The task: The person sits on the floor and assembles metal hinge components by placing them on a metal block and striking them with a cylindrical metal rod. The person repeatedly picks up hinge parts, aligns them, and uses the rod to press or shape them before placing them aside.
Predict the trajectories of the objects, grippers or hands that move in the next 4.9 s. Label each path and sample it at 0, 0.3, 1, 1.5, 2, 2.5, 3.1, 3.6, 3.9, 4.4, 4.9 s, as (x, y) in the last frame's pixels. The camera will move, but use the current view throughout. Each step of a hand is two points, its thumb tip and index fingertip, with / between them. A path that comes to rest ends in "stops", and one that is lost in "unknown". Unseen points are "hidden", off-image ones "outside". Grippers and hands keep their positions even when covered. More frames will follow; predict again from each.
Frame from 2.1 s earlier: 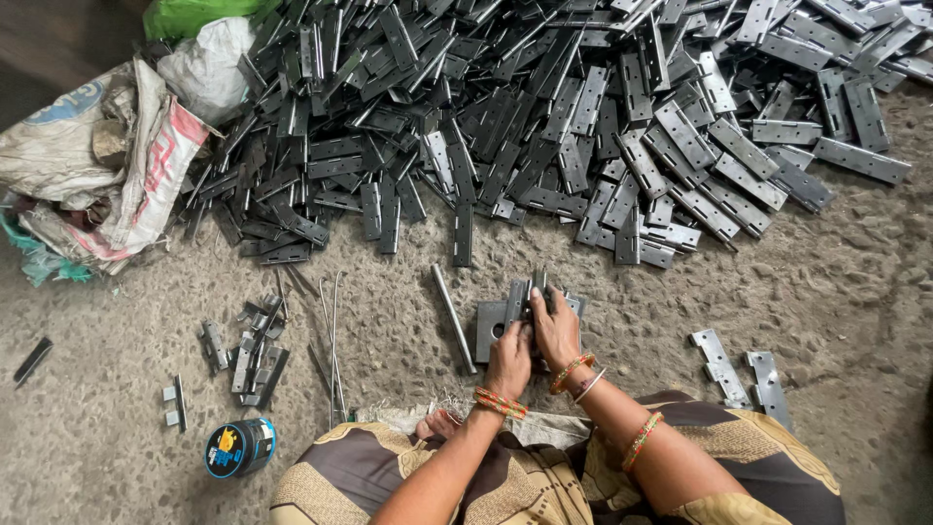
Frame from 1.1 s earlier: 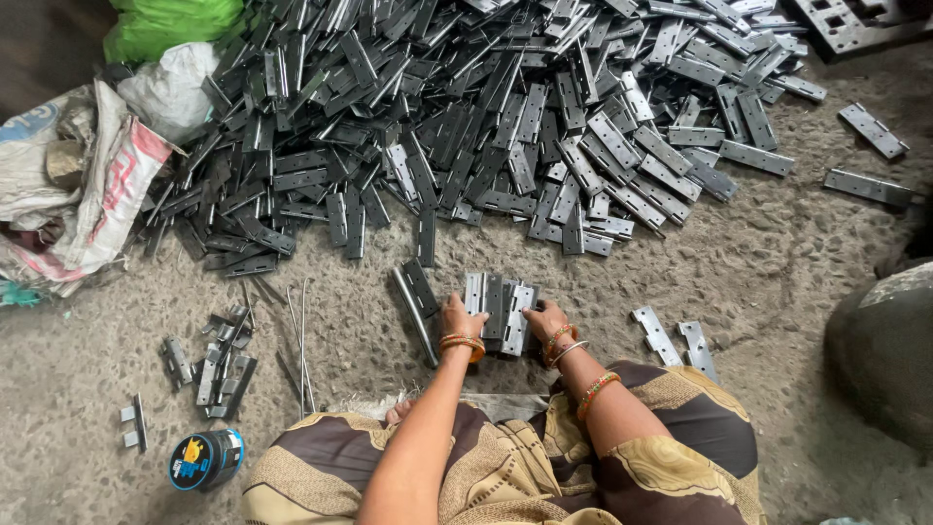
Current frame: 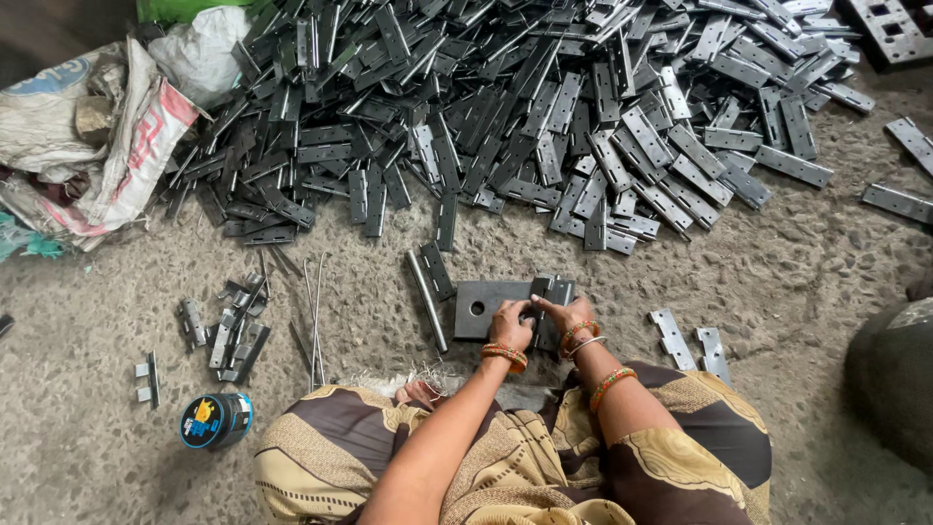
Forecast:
cylindrical metal rod: (427, 300) (427, 300) (427, 300) (429, 295) (426, 294) (434, 247) (477, 274) (302, 374) (502, 281) (515, 294) (393, 321)
stack of metal hinges: (548, 303) (547, 295) (520, 305) (533, 303) (524, 300) (518, 298) (514, 299) (513, 298) (519, 293) (523, 294) (531, 290)
left hand: (530, 320)/(528, 303) (540, 320)/(522, 295) (510, 312)/(501, 289) (446, 310)/(446, 297) (436, 320)/(431, 320) (435, 287)/(438, 293) (464, 311)/(467, 308) (428, 323)/(434, 307) (483, 315)/(480, 304) (501, 330)/(494, 308) (395, 324)/(413, 333)
right hand: (537, 299)/(570, 309) (542, 300)/(559, 302) (510, 317)/(520, 294) (522, 313)/(527, 294) (513, 308)/(516, 290) (506, 307)/(510, 289) (507, 302)/(510, 281) (505, 306)/(509, 287) (507, 300)/(511, 281) (512, 299)/(520, 283) (519, 298)/(532, 281)

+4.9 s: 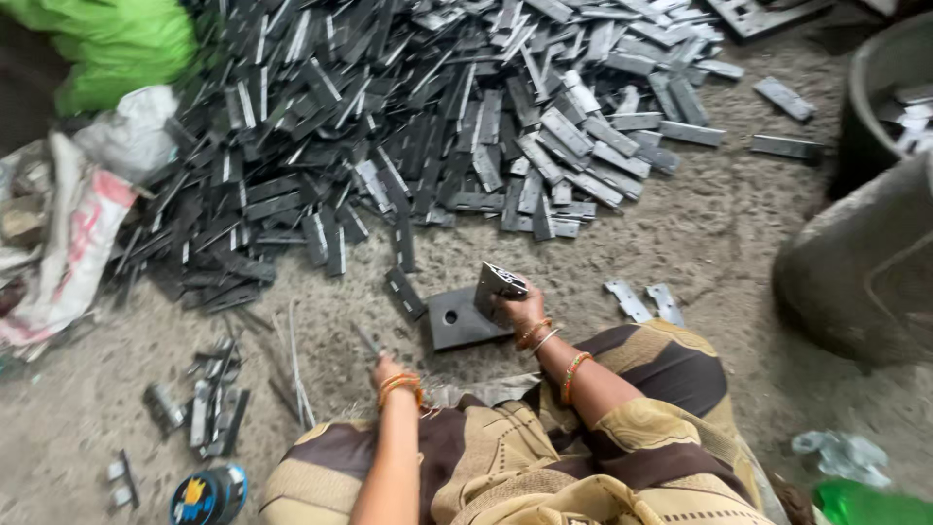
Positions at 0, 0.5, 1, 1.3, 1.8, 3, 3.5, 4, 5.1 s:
cylindrical metal rod: (376, 349) (371, 350) (366, 365) (387, 339) (371, 330) (377, 345) (383, 353) (383, 355) (420, 305)
stack of metal hinges: (499, 287) (928, 151) hidden hidden hidden hidden hidden hidden hidden
dark metal hinge: (407, 293) (407, 293) (407, 293) (407, 293) (390, 301) (498, 282) (448, 293) (451, 300) (446, 302)
left hand: (379, 351)/(398, 356) (383, 355)/(391, 363) (390, 369)/(393, 374) (394, 347)/(382, 347) (411, 313)/(378, 303) (400, 350)/(380, 357) (412, 365)/(383, 363) (407, 363)/(383, 364) (421, 329)/(413, 326)
right hand: (489, 298)/(498, 280) (894, 160)/outside (724, 198)/(772, 158) (491, 270)/(495, 245) (483, 300)/(486, 289) (498, 294)/(509, 276) (461, 306)/(450, 281) (459, 314)/(448, 289) (457, 306)/(454, 292)

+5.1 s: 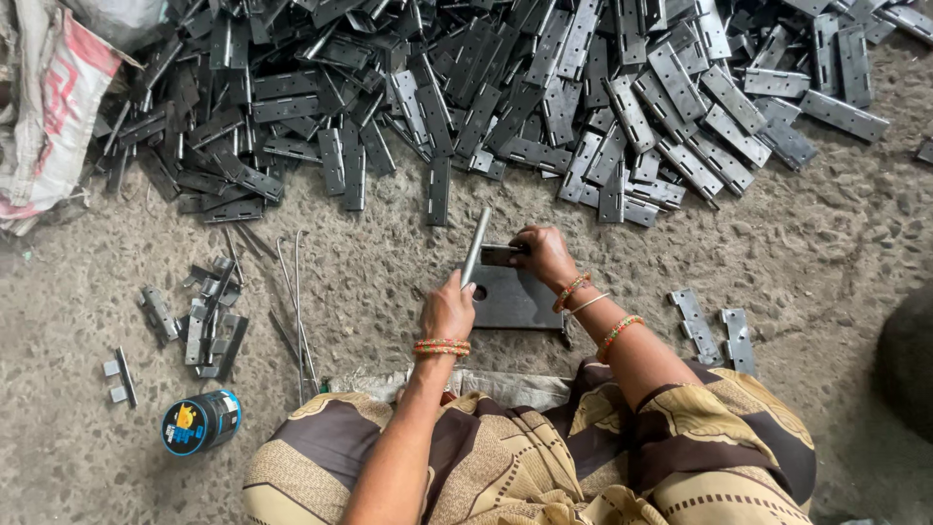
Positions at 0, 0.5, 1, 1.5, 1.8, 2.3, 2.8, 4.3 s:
cylindrical metal rod: (472, 255) (462, 263) (483, 237) (463, 207) (470, 230) (484, 217) (454, 175) (537, 290)
dark metal hinge: (503, 255) (503, 258) (504, 261) (506, 252) (504, 259) (506, 259) (505, 262) (552, 293)
left hand: (469, 286)/(460, 278) (463, 287)/(454, 279) (475, 279)/(462, 263) (457, 261)/(443, 235) (466, 270)/(456, 250) (471, 265)/(458, 241) (455, 249)/(434, 225) (524, 323)/(510, 326)
right hand: (514, 262)/(514, 244) (516, 261)/(513, 245) (514, 263)/(513, 248) (519, 254)/(517, 242) (517, 259)/(515, 248) (517, 258)/(517, 248) (516, 261)/(515, 252) (620, 237)/(630, 234)

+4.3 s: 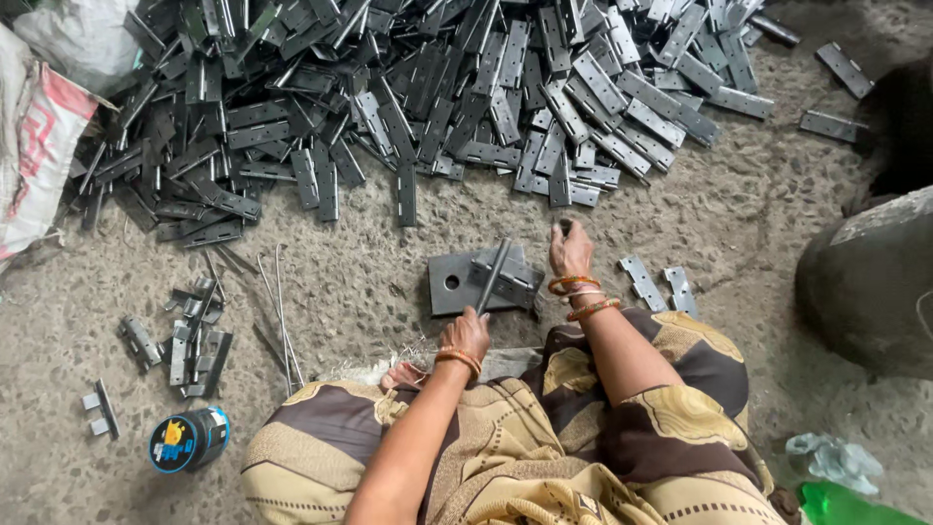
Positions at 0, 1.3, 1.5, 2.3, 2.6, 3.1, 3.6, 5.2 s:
cylindrical metal rod: (491, 280) (463, 332) (449, 329) (428, 317) (405, 319) (515, 340) hidden (397, 292)
dark metal hinge: (506, 281) (518, 269) (517, 261) (512, 269) (512, 265) (515, 273) (515, 274) hidden
left hand: (484, 312)/(473, 318) (463, 335)/(452, 333) (451, 327)/(442, 329) (443, 308)/(433, 313) (425, 286)/(427, 287) (493, 294)/(483, 269) (420, 275)/(417, 228) (403, 287)/(398, 285)
right hand: (557, 226)/(565, 224) (537, 277)/(549, 268) (534, 267)/(541, 260) (514, 262)/(514, 244) (516, 260)/(515, 244) (514, 268)/(511, 255) (519, 267)/(517, 254) unknown

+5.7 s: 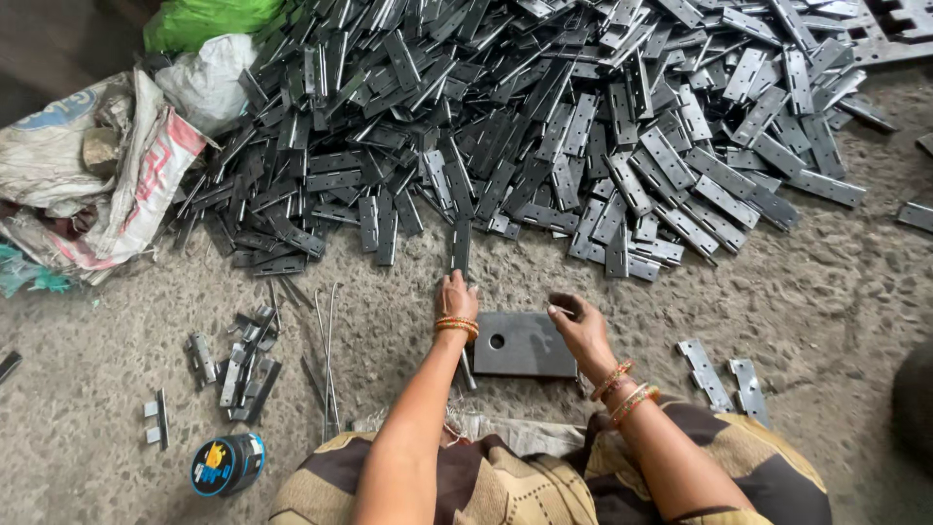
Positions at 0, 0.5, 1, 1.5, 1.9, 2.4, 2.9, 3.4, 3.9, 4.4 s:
cylindrical metal rod: (464, 357) (464, 357) (464, 357) (441, 325) (428, 314) (461, 290) (455, 145) (469, 313) (464, 311) (521, 334)
dark metal hinge: (461, 245) (464, 263) (552, 306) (520, 297) (507, 311) (512, 308) (509, 316) (511, 327) (523, 326) (538, 329)
left hand: (474, 289)/(458, 276) (472, 282)/(451, 267) (530, 328)/(527, 317) (452, 355)/(436, 354) (437, 336)/(438, 345) (460, 324)/(460, 332) (460, 228)/(448, 207) (459, 348)/(455, 343) (462, 342)/(460, 337) (513, 351)/(507, 352)
right hand: (552, 308)/(553, 296) (545, 305)/(545, 297) (545, 307)/(547, 303) (535, 310)/(524, 285) (520, 318)/(515, 305) (522, 304)/(518, 298) (524, 319)/(525, 307) (522, 335)/(526, 313) (535, 341)/(541, 319) (598, 279)/(602, 274)

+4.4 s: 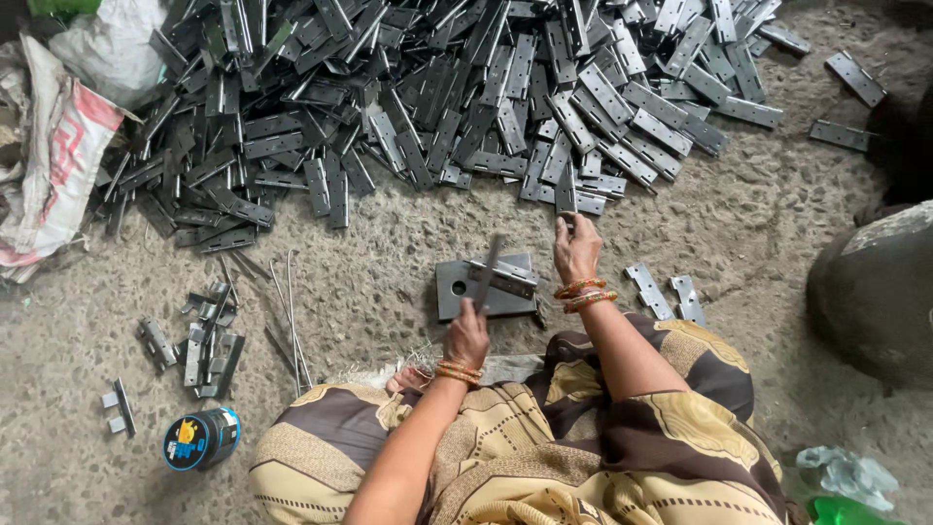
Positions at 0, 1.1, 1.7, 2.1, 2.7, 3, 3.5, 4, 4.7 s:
cylindrical metal rod: (485, 277) (467, 295) (447, 308) (444, 302) (423, 240) (15, 478) (480, 258) (399, 310) (64, 345)
left hand: (480, 300)/(474, 302) (456, 323)/(446, 325) (444, 322)/(434, 326) (443, 319)/(434, 326) (423, 285)/(431, 291) (278, 394)/(256, 307) (464, 284)/(462, 284) (450, 328)/(448, 309) (323, 348)/(315, 293)
right hand: (558, 222)/(562, 217) (533, 285)/(554, 282) (528, 272)/(532, 262) (503, 269)/(502, 254) (507, 266)/(507, 250) (511, 267)/(506, 249) (512, 268)/(503, 249) (506, 276)/(500, 258) (504, 277)/(496, 259)

